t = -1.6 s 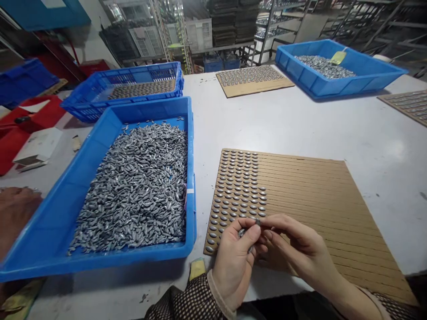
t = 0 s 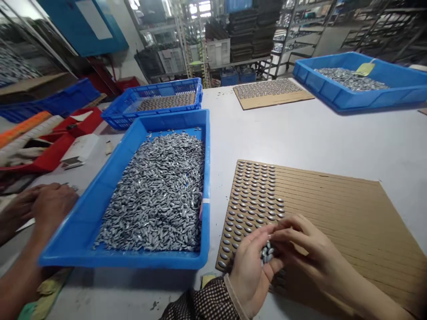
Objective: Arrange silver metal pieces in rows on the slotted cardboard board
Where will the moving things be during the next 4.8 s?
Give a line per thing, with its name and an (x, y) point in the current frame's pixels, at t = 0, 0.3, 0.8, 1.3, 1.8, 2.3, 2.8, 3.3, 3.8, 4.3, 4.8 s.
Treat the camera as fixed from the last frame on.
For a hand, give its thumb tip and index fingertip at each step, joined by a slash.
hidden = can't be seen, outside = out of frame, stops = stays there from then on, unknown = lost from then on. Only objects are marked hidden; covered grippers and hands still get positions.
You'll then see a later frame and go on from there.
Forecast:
handful of silver metal pieces: (267, 252) (264, 250) (270, 254) (269, 254) (265, 238) (263, 241) (263, 243) (264, 243) (268, 247) (263, 242) (264, 244)
silver oval metal piece: hidden (283, 247) (292, 201) (279, 194) (281, 196) (281, 196) hidden hidden hidden hidden hidden
silver oval metal piece: hidden hidden hidden hidden hidden (282, 242) (279, 189) stops
silver oval metal piece: hidden hidden hidden hidden hidden hidden hidden hidden hidden (274, 231) (294, 191)
left hand: (269, 232)/(277, 228) (285, 246)/(278, 243) (271, 238)/(277, 232) (277, 232)/(280, 240) (275, 233)/(272, 228) (277, 232)/(273, 240) (265, 228)/(266, 227) (262, 224)/(270, 224) (269, 227)/(276, 222) (273, 229)/(275, 234) (256, 221)/(270, 221)
right hand: (285, 245)/(272, 239) (297, 258)/(283, 245) (298, 207)/(294, 205) (283, 194)/(278, 196) (290, 208)/(281, 204) (285, 245)/(282, 249) (286, 189)/(279, 190) (288, 194)/(278, 191) (278, 230)/(268, 230) (283, 236)/(275, 236) (297, 195)/(294, 193)

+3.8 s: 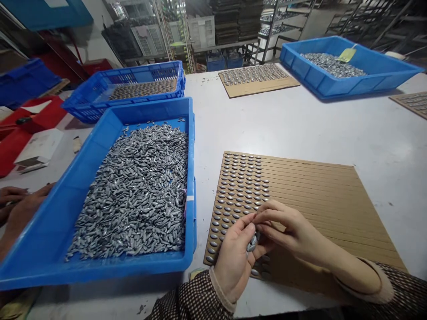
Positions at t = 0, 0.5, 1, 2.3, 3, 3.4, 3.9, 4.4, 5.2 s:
handful of silver metal pieces: (252, 242) (248, 237) (249, 238) (242, 230) (244, 236) (245, 236) (247, 237) (243, 243) (245, 234)
silver oval metal piece: hidden (258, 227) (278, 182) (264, 174) hidden hidden hidden hidden hidden
silver oval metal piece: hidden hidden hidden (257, 221) (267, 173) (264, 172) (263, 173) (264, 172) hidden
left hand: (254, 222)/(260, 216) (257, 223)/(259, 228) (241, 216)/(255, 215) (256, 224)/(253, 223) (251, 222)/(250, 217) (253, 223)/(252, 222) (252, 223)/(252, 218) (243, 218)/(251, 210) (251, 218)/(250, 220)
right hand: (262, 224)/(253, 225) (267, 230)/(259, 231) (280, 186)/(278, 184) (268, 226)/(261, 226) (273, 175)/(268, 175) (269, 174)/(262, 175) (269, 173)/(261, 174) (260, 235)/(246, 232) (270, 168)/(264, 171)

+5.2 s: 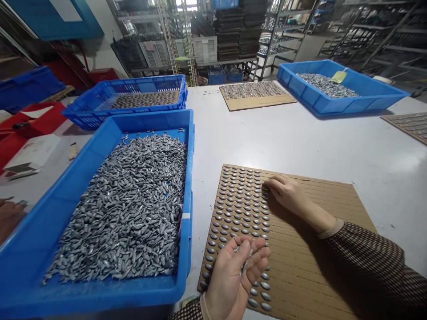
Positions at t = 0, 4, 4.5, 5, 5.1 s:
handful of silver metal pieces: (244, 259) hidden hidden hidden (248, 291)
silver oval metal piece: hidden hidden hidden outside (366, 305)
right hand: (270, 184)/(264, 186) (281, 304)/(279, 275) outside outside outside/(352, 302)

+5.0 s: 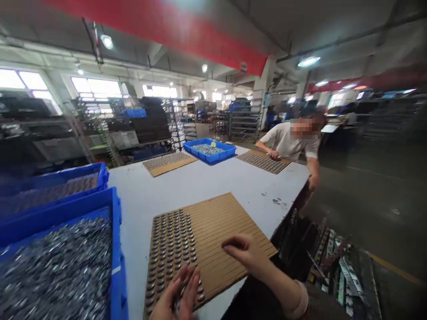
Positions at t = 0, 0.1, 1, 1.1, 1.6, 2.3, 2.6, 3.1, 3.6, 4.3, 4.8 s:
handful of silver metal pieces: hidden (183, 287) (175, 270) (176, 270) (178, 260) stops
silver oval metal piece: (223, 246) (222, 237) (192, 214) (191, 214) (192, 214) (193, 216) stops
right hand: (226, 248)/(223, 248) (225, 243)/(222, 241) (193, 212)/(191, 216) (193, 212)/(191, 217) (193, 212)/(191, 217) (194, 215)/(193, 218) (194, 215)/(194, 217) stops

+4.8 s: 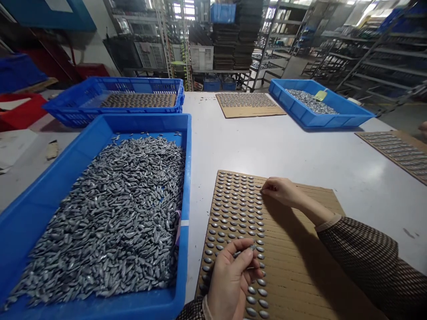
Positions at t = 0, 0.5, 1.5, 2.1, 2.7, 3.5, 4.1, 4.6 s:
handful of silver metal pieces: (243, 254) (242, 254) (242, 254) (241, 253) (241, 254) (238, 256) (236, 260) (240, 252)
silver oval metal piece: hidden hidden hidden hidden hidden (254, 250) (266, 192) (257, 182)
left hand: (253, 249)/(249, 244) (253, 247)/(249, 243) (253, 248)/(248, 243) (252, 246)/(247, 243) (254, 247)/(249, 243) (257, 251)/(249, 248) (240, 245)/(243, 237) (251, 243)/(246, 242)
right hand: (264, 190)/(263, 192) (264, 190)/(262, 192) (261, 190)/(260, 192) (261, 189)/(261, 191) (260, 189)/(260, 192) (259, 254)/(257, 256) (269, 197)/(265, 199) (263, 185)/(255, 186)

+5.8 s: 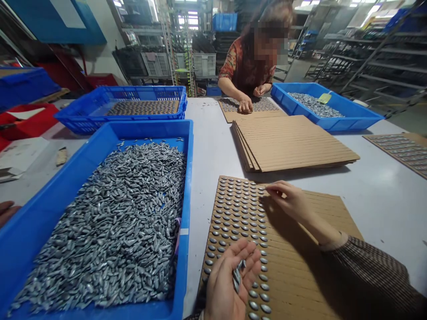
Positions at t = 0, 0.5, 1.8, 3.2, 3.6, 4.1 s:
handful of silver metal pieces: (238, 275) (239, 278) hidden (249, 279) stops
left hand: (241, 254)/(244, 243) (244, 251)/(246, 247) (239, 246)/(260, 244) (243, 247)/(255, 252) (243, 247)/(253, 250) (228, 239)/(252, 235)
right hand: (269, 192)/(264, 193) (265, 186)/(259, 187) (246, 273)/(237, 272) (270, 185)/(266, 188) (272, 185)/(266, 188) (259, 272)/(243, 265)

